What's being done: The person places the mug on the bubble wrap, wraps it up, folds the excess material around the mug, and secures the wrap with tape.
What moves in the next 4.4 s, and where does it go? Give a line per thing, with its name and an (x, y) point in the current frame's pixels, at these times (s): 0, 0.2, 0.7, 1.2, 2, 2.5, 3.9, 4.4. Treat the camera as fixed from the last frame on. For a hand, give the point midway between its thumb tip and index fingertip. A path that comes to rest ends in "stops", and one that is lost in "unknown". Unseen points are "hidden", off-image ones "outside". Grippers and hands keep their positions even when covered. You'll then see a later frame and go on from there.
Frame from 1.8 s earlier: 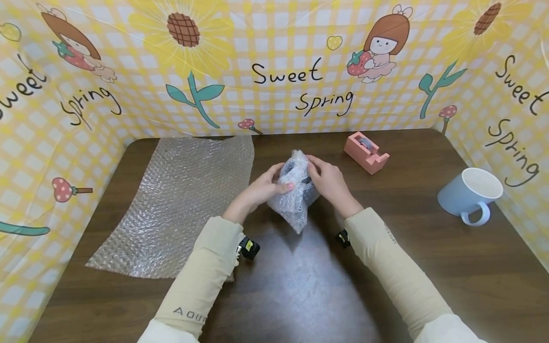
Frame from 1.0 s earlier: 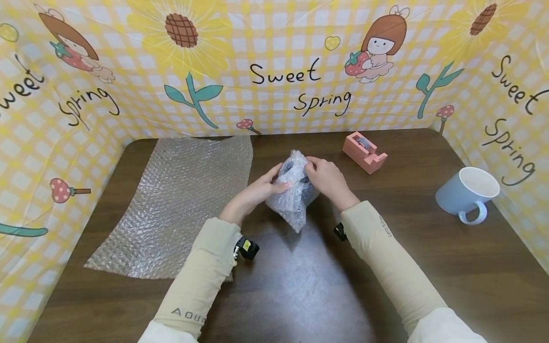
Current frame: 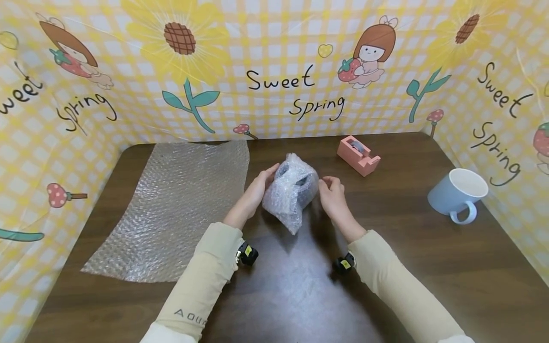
bubble-wrapped bundle: (291, 192) (291, 192) (290, 192) (293, 192) (357, 192) (395, 191) (408, 184) (409, 184)
left hand: (265, 168) (265, 168) (268, 170) (273, 172) (334, 176) (374, 185) (385, 179) (386, 181)
right hand: (312, 179) (306, 184) (299, 181) (301, 182) (358, 179) (390, 181) (407, 174) (407, 174)

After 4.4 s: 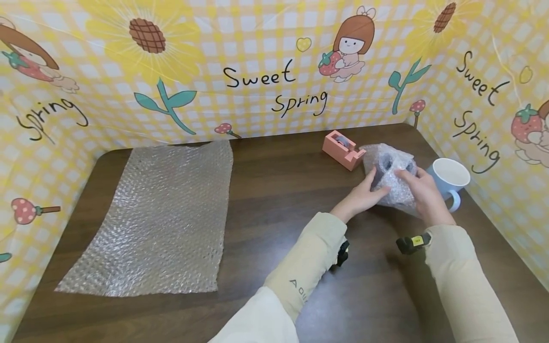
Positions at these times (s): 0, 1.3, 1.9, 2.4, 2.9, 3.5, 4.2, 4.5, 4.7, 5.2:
bubble wrap sheet: (161, 215) (161, 215) (161, 215) (161, 215) (162, 218) (175, 218) (207, 215) (219, 212) (228, 212) (237, 204)
left hand: (371, 175) (304, 164) (191, 156) unknown
right hand: (392, 167) (387, 156) (268, 201) (212, 255) (203, 272) (219, 270) (270, 244) (286, 229) (294, 220) (305, 199)

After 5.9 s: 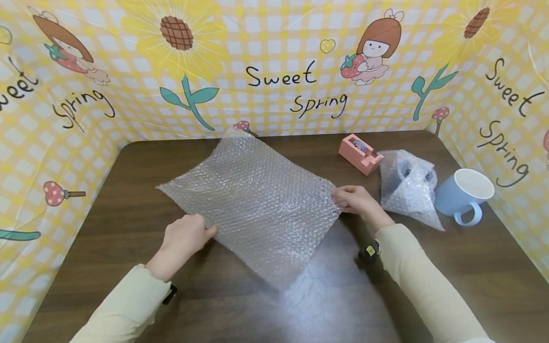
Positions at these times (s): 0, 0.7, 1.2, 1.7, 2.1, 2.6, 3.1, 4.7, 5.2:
bubble wrap sheet: (256, 206) (262, 206) (264, 205) (268, 208) (271, 203) (276, 200) (275, 200) (274, 195) (273, 195)
left hand: (200, 233) (169, 175) (170, 180) (175, 188) (184, 201) (188, 217) (192, 230) (194, 215) (194, 216)
right hand: (323, 194) (324, 226) (308, 236) (315, 233) (327, 221) (335, 209) (340, 198) (438, 164) (480, 205)

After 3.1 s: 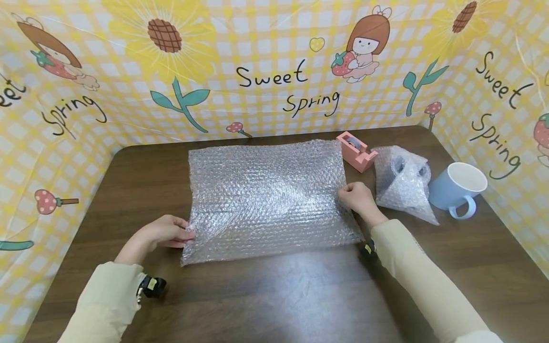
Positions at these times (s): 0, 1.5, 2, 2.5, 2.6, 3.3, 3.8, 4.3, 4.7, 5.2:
light blue mug: (457, 189) (457, 189) (457, 189) (454, 193) (454, 193) (451, 192) (452, 192) (471, 187) (479, 168) (395, 157)
left hand: (187, 233) (189, 218) stops
right hand: (335, 196) (430, 159) (473, 198) (456, 204) (452, 204) (434, 208) (432, 207) (444, 199) (448, 183) (372, 177)

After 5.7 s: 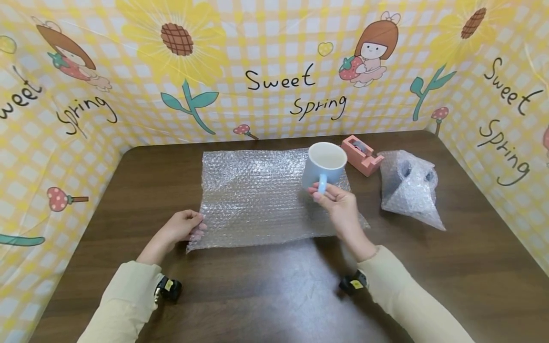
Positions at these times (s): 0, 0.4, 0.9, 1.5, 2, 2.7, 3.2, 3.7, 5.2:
bubble wrap sheet: (275, 197) (274, 199) (272, 201) (271, 202) (272, 201) (276, 204) (276, 206) (275, 207) (257, 197)
light blue mug: (324, 167) (296, 172) (285, 173) (281, 176) stops
left hand: (197, 219) (197, 218) (197, 219) (197, 219) (195, 217) (195, 207) stops
right hand: (302, 188) (270, 192) (256, 191) (251, 194) (252, 201) (273, 207) (335, 191) (341, 210) (288, 159)

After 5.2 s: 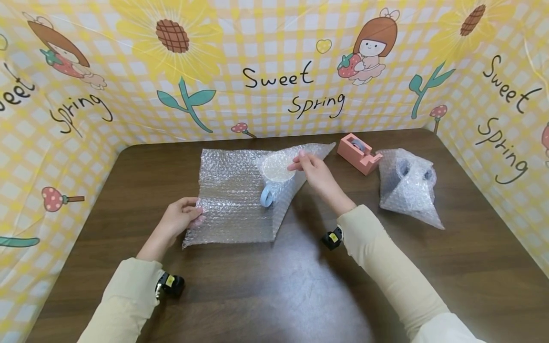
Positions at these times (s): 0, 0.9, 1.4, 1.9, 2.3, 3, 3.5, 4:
bubble wrap sheet: (256, 196) (254, 197) (253, 197) (251, 196) (252, 192) (268, 203) (272, 200) (273, 198)
left hand: (194, 205) (198, 199) (195, 182) (206, 166) (219, 161) (268, 171) (269, 166) (263, 162)
right hand: (286, 158) (280, 180) stops

